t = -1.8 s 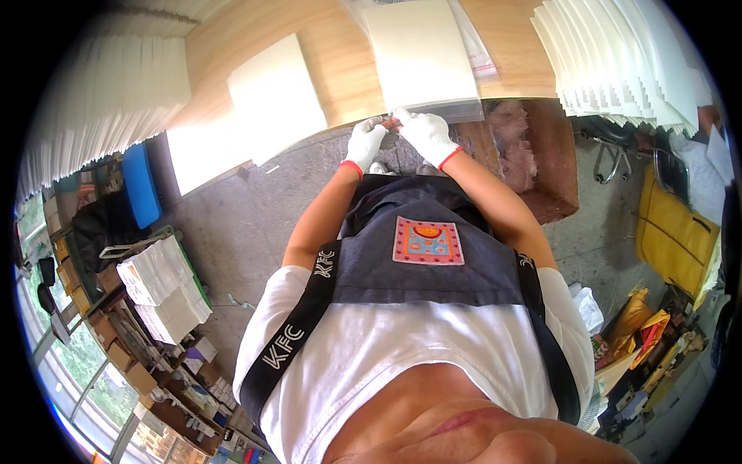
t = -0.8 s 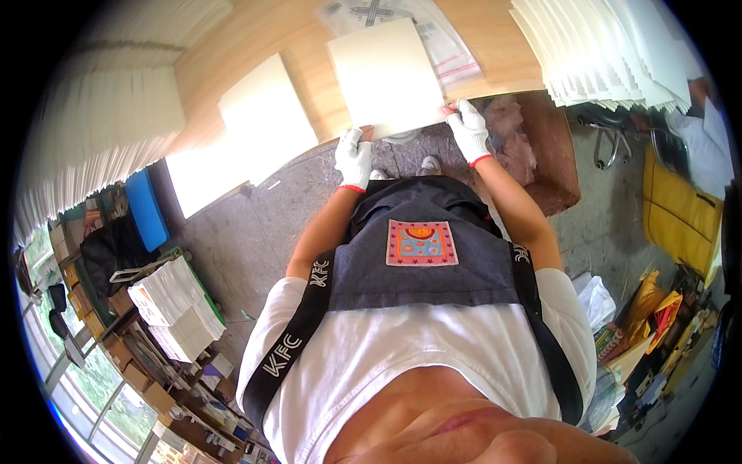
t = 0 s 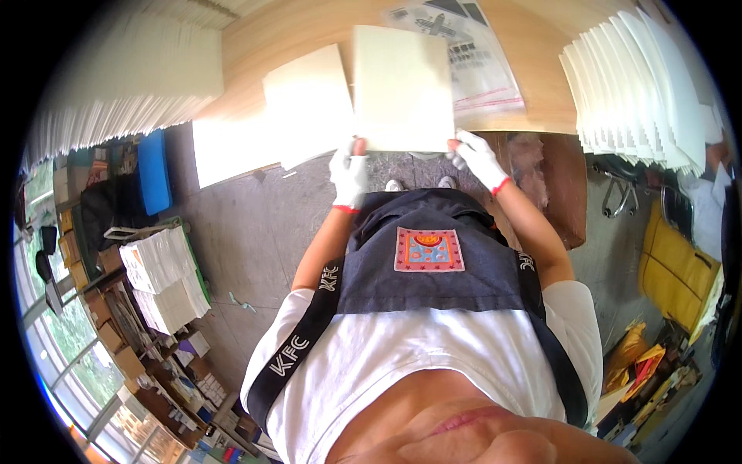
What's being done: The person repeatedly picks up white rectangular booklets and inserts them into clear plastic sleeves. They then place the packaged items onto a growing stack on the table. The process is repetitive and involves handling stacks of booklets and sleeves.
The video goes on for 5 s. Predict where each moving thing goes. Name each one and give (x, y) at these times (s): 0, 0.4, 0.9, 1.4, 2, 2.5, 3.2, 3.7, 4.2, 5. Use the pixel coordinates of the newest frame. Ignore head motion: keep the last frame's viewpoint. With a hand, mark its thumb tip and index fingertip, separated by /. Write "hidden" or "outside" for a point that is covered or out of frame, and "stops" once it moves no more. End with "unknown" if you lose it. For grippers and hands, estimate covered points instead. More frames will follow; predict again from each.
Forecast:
white booklet in clear sleeve: (402, 89) (312, 100) stops
round black stool: hidden hidden hidden (428, 327) (458, 313) hidden hidden hidden hidden hidden
left hand: (358, 140)/(359, 140) (289, 160)/(283, 147) (281, 126)/(275, 121) (263, 132)/(266, 120) (265, 137)/(265, 137) (261, 154)/(265, 146) (257, 144)/(252, 136) (254, 116)/(252, 99) (408, 163)/(416, 136) (401, 134)/(406, 112)
right hand: (452, 143)/(447, 142) (359, 131)/(368, 137) (349, 108)/(360, 100) (491, 263)/(492, 259) (441, 288)/(444, 288) (448, 251)/(452, 251) (478, 280)/(476, 273) (472, 263)/(467, 257) (468, 263)/(465, 261) (626, 167)/(620, 162)

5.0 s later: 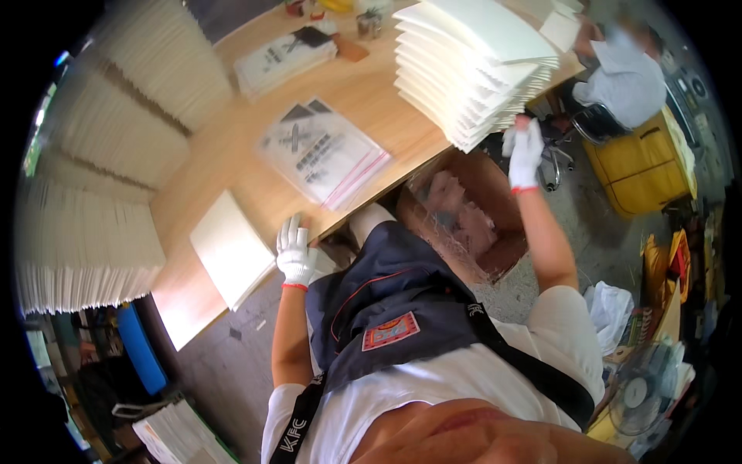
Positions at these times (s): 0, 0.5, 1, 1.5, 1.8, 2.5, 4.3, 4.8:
white booklet: (481, 26) (498, 26) (524, 51) (415, 177) (391, 179) (384, 190) (313, 192) (313, 199)
clear printed plastic sleeve: (319, 154) (319, 154) (319, 154) (300, 148) (312, 147) (306, 157) (313, 195) (312, 199)
left hand: (315, 241)/(308, 220) (315, 236)/(310, 216) (329, 203)/(319, 187) (317, 189)/(315, 177) (308, 192)/(312, 179) (316, 206)/(315, 184) (317, 262)/(313, 255) (304, 249)/(306, 255)
right hand: (512, 133)/(505, 135) (526, 62)/(518, 65) (575, 99)/(570, 97) (488, 172)/(479, 150) (438, 196)/(431, 189) (426, 220)/(419, 213) (429, 205)/(422, 192) (370, 201)/(380, 202)

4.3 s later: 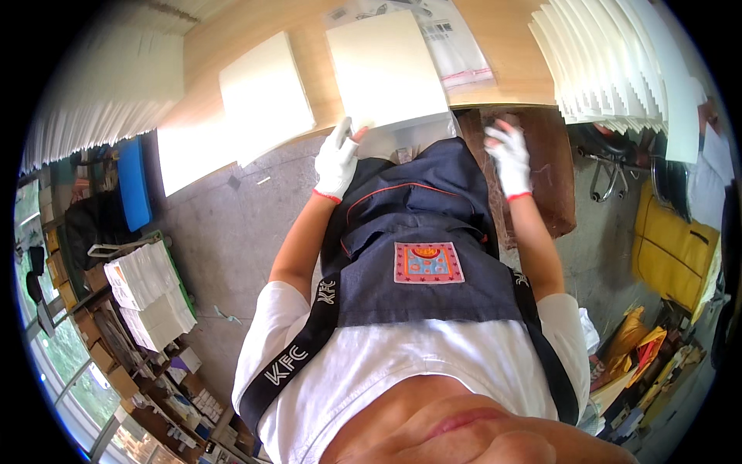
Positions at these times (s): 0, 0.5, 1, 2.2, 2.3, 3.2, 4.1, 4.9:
white booklet: (386, 70) (382, 76) (285, 77) (260, 96) stops
clear printed plastic sleeve: (386, 72) (382, 76) (284, 77) (260, 96) stops
white booklet: (672, 75) (672, 75) (672, 75) (662, 53) (658, 49) (680, 67) (661, 69) outside
left hand: (357, 144)/(355, 135) (348, 124)/(347, 132) (247, 141)/(252, 140) (327, 134)/(329, 123) (322, 138)/(324, 127) (359, 115)/(365, 105) (385, 99)/(392, 91) (390, 58)/(419, 28)
right hand: (499, 143)/(498, 128) (444, 107)/(453, 114) (354, 109)/(351, 113) (687, 109)/(676, 97) (684, 106)/(672, 93) unknown

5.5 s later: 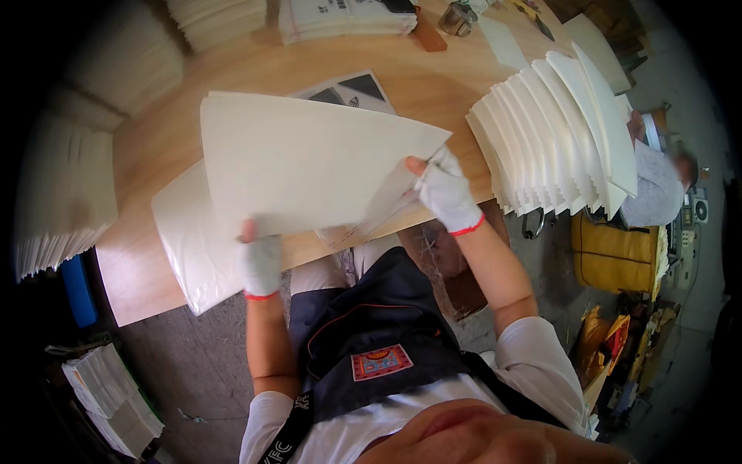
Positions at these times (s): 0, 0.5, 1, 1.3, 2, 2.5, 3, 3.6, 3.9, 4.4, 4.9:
white booklet: (313, 162) (331, 188) (309, 168) (313, 175) (317, 178) (314, 172) (306, 169) (323, 155) (317, 181) (322, 173) (369, 223)
single white paper sheet: (503, 43) (503, 43) (503, 43) (503, 43) (491, 45) (521, 30) (323, 70) (330, 151) hidden hidden hidden
left hand: (257, 222)/(249, 204) (273, 210)/(267, 193) (260, 191)/(253, 184) (261, 198)/(250, 195) (264, 201)/(250, 201) (268, 201)/(259, 195) (256, 176)/(264, 174) (267, 183)/(261, 171) (271, 197)/(258, 184) (282, 199)/(275, 189) (316, 215)/(308, 199)
right hand: (405, 161)/(401, 147) (405, 175)/(395, 168) (443, 33)/(457, 40) (481, 50)/(495, 58) (476, 51)/(488, 53) (491, 57)/(500, 56) (366, 151)/(363, 140) (390, 145)/(393, 114) (387, 164)/(383, 140) (385, 162)/(385, 139) (439, 235)/(427, 222)

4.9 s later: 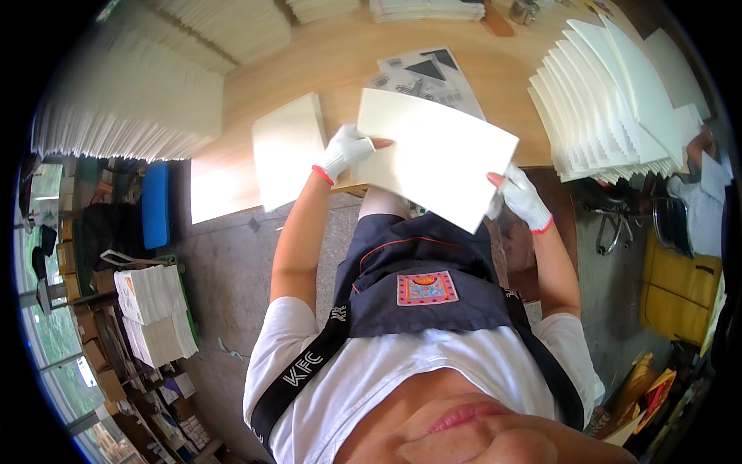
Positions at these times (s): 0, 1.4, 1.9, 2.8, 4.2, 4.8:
white booklet: (431, 157) (480, 203) (467, 171) (417, 139) (399, 134) (395, 141)
clear printed plastic sleeve: (408, 88) (422, 107) (425, 101) (417, 139) (400, 137) (395, 145)
left hand: (388, 142)/(385, 134) (409, 152)/(415, 139) (395, 141)/(407, 127) (423, 196)/(425, 190) (373, 199)/(376, 202) (369, 213)/(374, 203)
right hand: (490, 175)/(482, 165) (530, 222)/(520, 209) (503, 210)/(502, 203) (449, 183)/(441, 180) (383, 202)/(382, 196) (485, 205)/(486, 187)

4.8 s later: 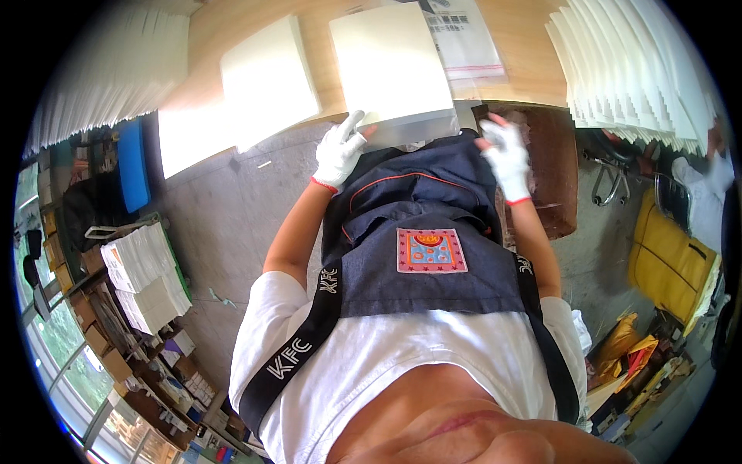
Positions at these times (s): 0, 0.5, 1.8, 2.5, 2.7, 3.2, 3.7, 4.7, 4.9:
white booklet: (391, 64) (382, 74) (265, 80) stops
clear printed plastic sleeve: (391, 67) (382, 74) (265, 80) stops
white booklet: (678, 70) (678, 70) (678, 70) (678, 80) (677, 88) (680, 78) (676, 64) hidden (531, 5)
left hand: (360, 143)/(365, 132) (345, 121)/(341, 127) (385, 105)/(390, 82) (382, 80)/(381, 53) (391, 73)/(392, 43) (404, 79)/(410, 54) (402, 84)/(409, 61) (414, 63)/(403, 32) (340, 3)/outside
right hand: (492, 141)/(494, 122) (445, 104)/(454, 111) (690, 127)/(695, 122) (677, 160)/(687, 158) (690, 185)/(677, 177) (696, 153)/(687, 139) (699, 140)/(692, 127) unknown

